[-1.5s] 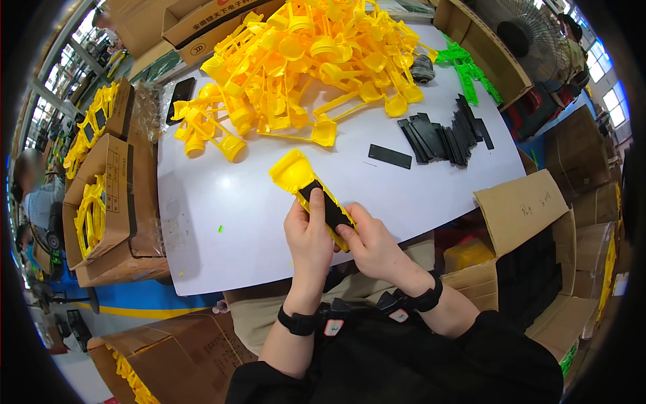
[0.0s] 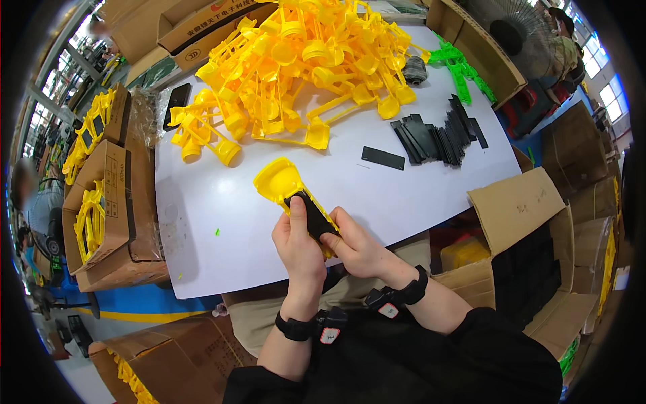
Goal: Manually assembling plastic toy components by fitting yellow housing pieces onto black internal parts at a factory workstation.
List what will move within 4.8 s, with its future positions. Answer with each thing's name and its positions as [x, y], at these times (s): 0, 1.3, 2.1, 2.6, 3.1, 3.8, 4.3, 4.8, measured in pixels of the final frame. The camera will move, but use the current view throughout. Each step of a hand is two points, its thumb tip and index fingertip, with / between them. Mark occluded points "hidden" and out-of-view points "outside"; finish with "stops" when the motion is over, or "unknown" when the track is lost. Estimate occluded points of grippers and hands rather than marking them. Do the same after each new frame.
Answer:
yellow housing with black insert: [301, 205] [288, 202] [295, 209] [313, 190] [305, 196] [218, 176] [77, 214] [95, 206]
black rectangular plate: [384, 159] [384, 159] [384, 159] [384, 159] [384, 159] [384, 159] [379, 150] [361, 179]
left hand: [289, 198]/[310, 211] [275, 187]/[295, 173] [278, 205]/[292, 179] [322, 239]/[312, 216] [318, 239]/[307, 227] [246, 207]/[246, 194] [76, 224]/[68, 227] [246, 166]/[231, 152]
right hand: [324, 234]/[327, 231] [322, 231]/[312, 238] [331, 242]/[328, 236] [337, 236]/[335, 223] [331, 223]/[335, 203] [347, 212]/[361, 169] [389, 163]/[389, 153] [357, 176]/[362, 171]

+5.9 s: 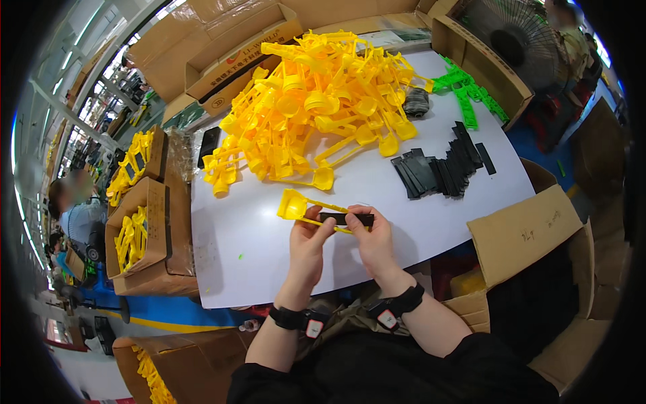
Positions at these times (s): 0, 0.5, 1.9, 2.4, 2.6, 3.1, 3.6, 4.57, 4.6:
yellow plastic housing: [311, 213] [329, 204] [298, 211] [300, 210] [298, 212] [302, 210] [301, 207] stops
black rectangular plate: [345, 219] [335, 211] [292, 217] [294, 217] [291, 218] [296, 215] [295, 213] stops
left hand: [329, 220]/[322, 207] [338, 206]/[338, 202] [308, 205]/[312, 204] [310, 205]/[317, 207] [309, 206]/[315, 207] [309, 204]/[318, 210] [303, 201]/[315, 205] [294, 202]/[309, 208] [294, 202]/[310, 208]
right hand: [348, 215]/[349, 212] [351, 218]/[347, 209] [320, 232]/[328, 226] [318, 232]/[329, 224] [316, 235]/[326, 227] [328, 235]/[333, 232] [327, 233]/[330, 232] [327, 230]/[331, 227] [328, 230]/[332, 226]

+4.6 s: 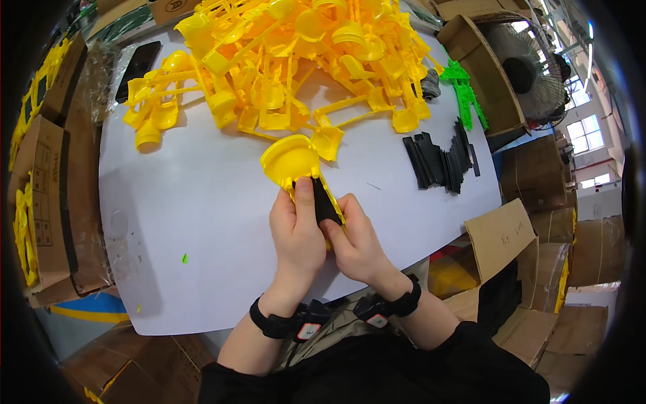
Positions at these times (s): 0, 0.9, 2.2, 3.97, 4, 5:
yellow plastic housing: [305, 187] [303, 180] [314, 159] [177, 182] [120, 185] [36, 224]
black rectangular plate: [322, 204] [325, 194] [330, 170] [114, 228] [74, 226] hidden
clear plastic drink bottle: hidden hidden hidden [140, 375] [140, 375] [180, 312]
left hand: [300, 176]/[318, 187] [304, 179]/[321, 183] [322, 201]/[312, 173] [155, 253]/[149, 241] [99, 255]/[94, 245] [191, 323]/[179, 316]
right hand: [328, 218]/[332, 213] [328, 214]/[330, 204] [332, 197]/[329, 184] [348, 211]/[344, 195] [345, 217]/[342, 201] [219, 322]/[197, 298]

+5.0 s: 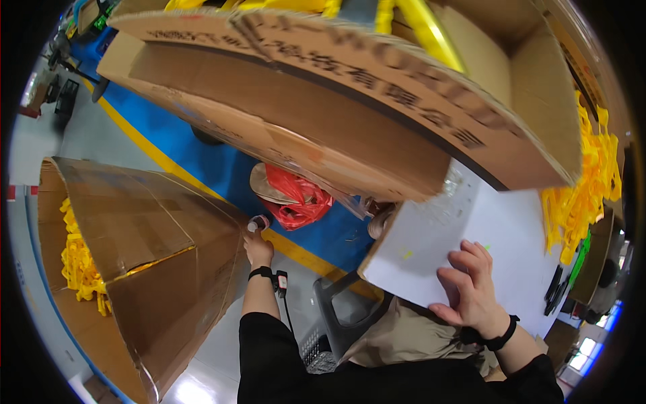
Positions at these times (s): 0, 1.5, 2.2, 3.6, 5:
clear plastic drink bottle: [259, 223] [504, 376] [503, 382] hidden hidden
white bottle cap: [252, 226] [527, 360] hidden [558, 380] [555, 374]
left hand: [266, 243]/[259, 228] [525, 374]/[548, 311] outside/[535, 367] unknown

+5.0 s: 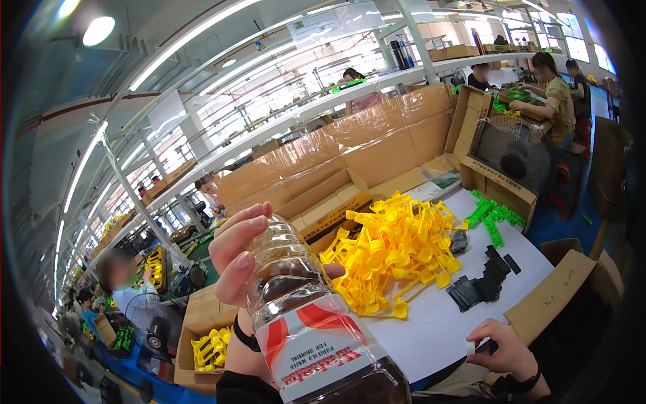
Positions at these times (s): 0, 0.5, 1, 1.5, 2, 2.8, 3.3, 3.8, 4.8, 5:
clear plastic drink bottle: [308, 323] [308, 324] [297, 322] [303, 365] [345, 394] [328, 391] outside outside hidden hidden
white bottle cap: [470, 348] [470, 349] [469, 348] [467, 346] [326, 371] hidden hidden outside hidden hidden
left hand: [346, 263]/[252, 253] [341, 264]/[251, 246] [332, 263]/[240, 253] [324, 329]/[253, 318] outside/[325, 384] outside/[304, 393] outside/[315, 400] outside outside outside
right hand: [463, 363]/[470, 340] [464, 363]/[471, 341] [462, 362]/[469, 340] [461, 362]/[470, 336] [344, 373]/[318, 370] [321, 364]/[333, 356] outside/[313, 396] [381, 374]/[371, 364] [374, 367]/[370, 354] [404, 320]/[402, 311]

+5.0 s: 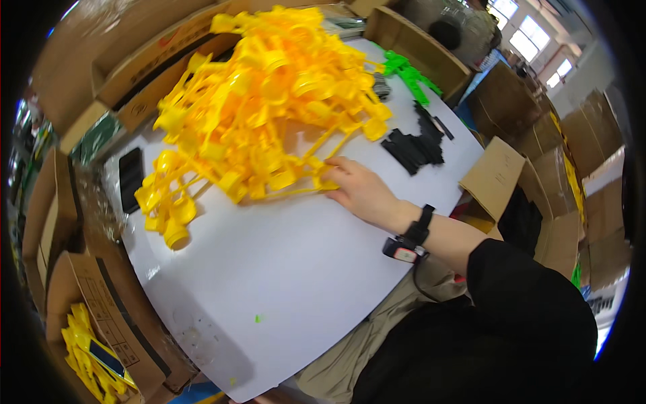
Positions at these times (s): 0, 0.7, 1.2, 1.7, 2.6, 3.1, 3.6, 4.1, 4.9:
yellow plastic housing: [306, 182] [342, 260] [328, 210] [347, 264] [371, 272] [391, 279] [390, 284] [390, 286] [409, 303]
black rectangular plate: hidden hidden [405, 143] [394, 136] [474, 237] [467, 281] [468, 271] [466, 279] [477, 281]
left hand: [241, 385]/[236, 380] [364, 276]/[359, 270] [347, 217]/[335, 217] [395, 278]/[397, 271] [416, 280]/[424, 277] [431, 278]/[420, 281] [432, 279]/[423, 283] [428, 279]/[424, 279] [442, 283]/[432, 280]
right hand: [334, 195]/[329, 180] [397, 192]/[390, 165] [408, 146]/[408, 132] [399, 144]/[398, 132] [461, 251]/[464, 233] [449, 276]/[436, 272] [449, 293]/[444, 279] [440, 286]/[438, 274] [445, 279]/[449, 268]

